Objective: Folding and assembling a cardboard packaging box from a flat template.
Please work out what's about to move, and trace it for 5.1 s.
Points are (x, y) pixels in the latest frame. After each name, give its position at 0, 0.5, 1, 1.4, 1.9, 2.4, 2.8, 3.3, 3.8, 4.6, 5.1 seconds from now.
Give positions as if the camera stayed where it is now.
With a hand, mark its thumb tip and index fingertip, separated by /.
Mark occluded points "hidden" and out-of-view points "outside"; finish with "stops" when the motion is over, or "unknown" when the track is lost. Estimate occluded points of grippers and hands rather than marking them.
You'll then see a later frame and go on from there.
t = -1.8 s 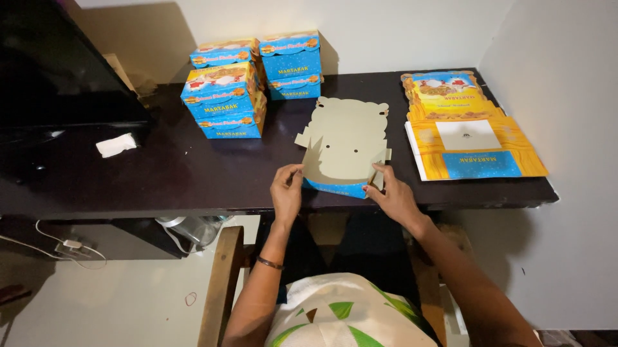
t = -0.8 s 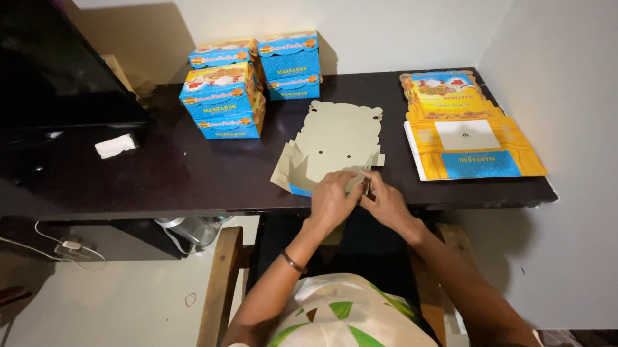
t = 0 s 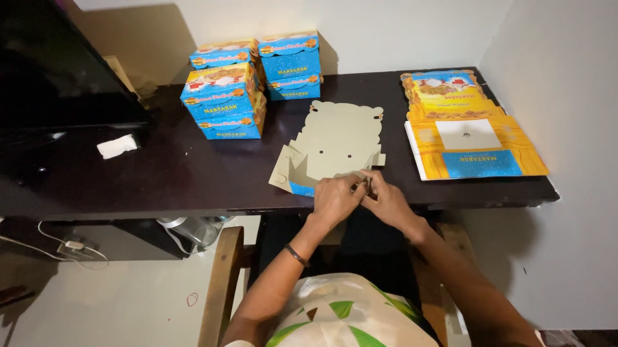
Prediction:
right hand: (361, 198)/(362, 170) (372, 188)/(371, 165) (368, 186)/(373, 167) (367, 186)/(372, 168) (364, 185)/(368, 169) (364, 185)/(367, 170) (366, 188)/(367, 175) (370, 183)/(378, 170) (365, 185)/(362, 186) (368, 177)/(366, 183) (370, 175)/(365, 179)

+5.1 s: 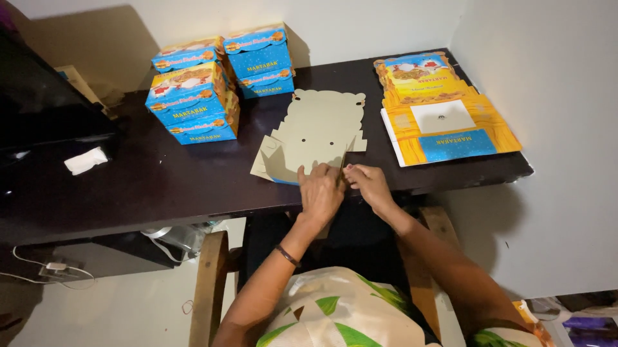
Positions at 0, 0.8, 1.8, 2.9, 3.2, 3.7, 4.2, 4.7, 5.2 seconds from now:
blue and yellow cardboard box template: (316, 142) (316, 144) (323, 140) (304, 158) stops
left hand: (342, 179)/(338, 174) (303, 161)/(298, 152) (306, 189)/(306, 185) (364, 189)/(360, 186) (361, 192)/(365, 187) (346, 183)/(339, 180) (349, 166)/(349, 163) (347, 172)/(351, 172) (345, 174)/(351, 172)
right hand: (347, 167)/(343, 172) (351, 173)/(344, 161) (377, 166)/(374, 150) (358, 179)/(359, 188) (368, 186)/(365, 191) (364, 188)/(363, 193) (358, 190)/(356, 191) stops

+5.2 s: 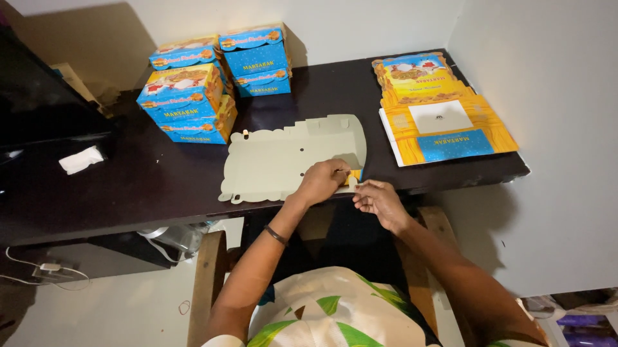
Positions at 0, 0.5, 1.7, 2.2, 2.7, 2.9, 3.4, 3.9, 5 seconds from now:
blue and yellow cardboard box template: (300, 161) (302, 162) (301, 166) (296, 177) stops
left hand: (344, 174)/(350, 172) (347, 172)/(357, 168) (348, 178)/(360, 172) (349, 181)/(360, 175) (356, 186)/(355, 178) (351, 185)/(353, 181) (331, 197)/(319, 181) (298, 213)/(307, 206) (290, 209)/(289, 205)
right hand: (355, 188)/(358, 191) (358, 183)/(358, 186) (359, 182)/(359, 184) (357, 179)/(356, 187) (377, 167)/(373, 171) (376, 171)/(372, 164) (364, 182)/(360, 175) stops

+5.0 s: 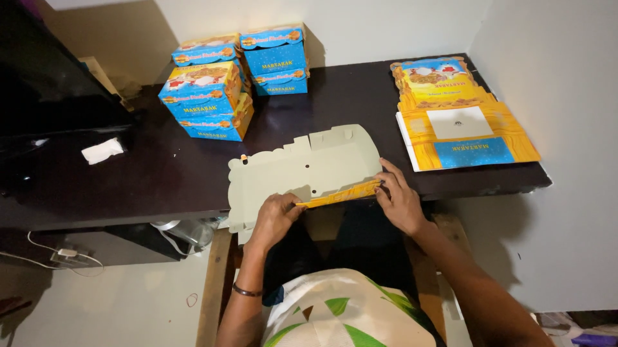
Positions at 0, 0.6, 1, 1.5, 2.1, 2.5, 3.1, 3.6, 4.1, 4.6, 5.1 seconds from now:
blue and yellow cardboard box template: (309, 177) (315, 176) (317, 173) (320, 168) (323, 167) (326, 162) (332, 156) (333, 151) (314, 159) stops
left hand: (305, 209)/(303, 204) (312, 205)/(314, 201) (330, 200)/(330, 198) (351, 196)/(349, 196) (333, 208)/(336, 201) (332, 198)/(337, 193) (339, 197)/(346, 191) (323, 204)/(327, 207) (310, 195)/(314, 195) (292, 199)/(299, 187) (301, 193)/(307, 187)
right hand: (379, 190)/(376, 179) (363, 194)/(359, 177) (353, 201)/(351, 202) (351, 201)/(356, 205) (348, 195)/(352, 199) (350, 195)/(352, 199) (351, 194)/(359, 197) (337, 186)/(344, 186) (326, 194)/(332, 197) stops

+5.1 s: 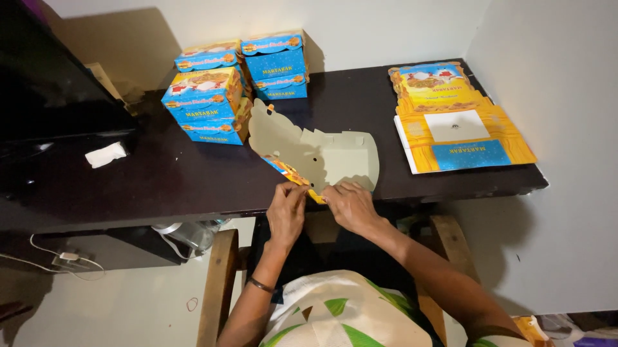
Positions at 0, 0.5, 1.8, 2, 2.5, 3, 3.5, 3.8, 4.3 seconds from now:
blue and yellow cardboard box template: (316, 162) (320, 161) (338, 160) (342, 160) (340, 160) stops
left hand: (302, 195)/(307, 189) (307, 193)/(312, 189) (316, 201)/(318, 199) (315, 199)/(318, 195) (321, 201)/(316, 198) (319, 202)/(310, 198) (319, 201)/(315, 197) stops

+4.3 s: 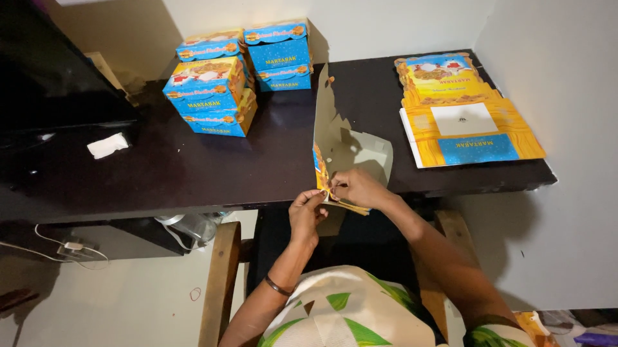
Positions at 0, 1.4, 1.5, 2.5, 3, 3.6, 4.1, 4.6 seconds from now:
left hand: (325, 195)/(321, 194) (322, 200)/(321, 192) (322, 201)/(320, 192) (320, 200)/(313, 196) (325, 200)/(316, 196) (332, 195)/(319, 189) (325, 196)/(319, 193) (351, 231)/(358, 232)
right hand: (334, 192)/(332, 193) (335, 188)/(333, 190) (335, 189)/(334, 191) (328, 195)/(328, 198) (327, 197)/(330, 194) (333, 190)/(341, 192) (334, 189)/(337, 191) (366, 153)/(365, 133)

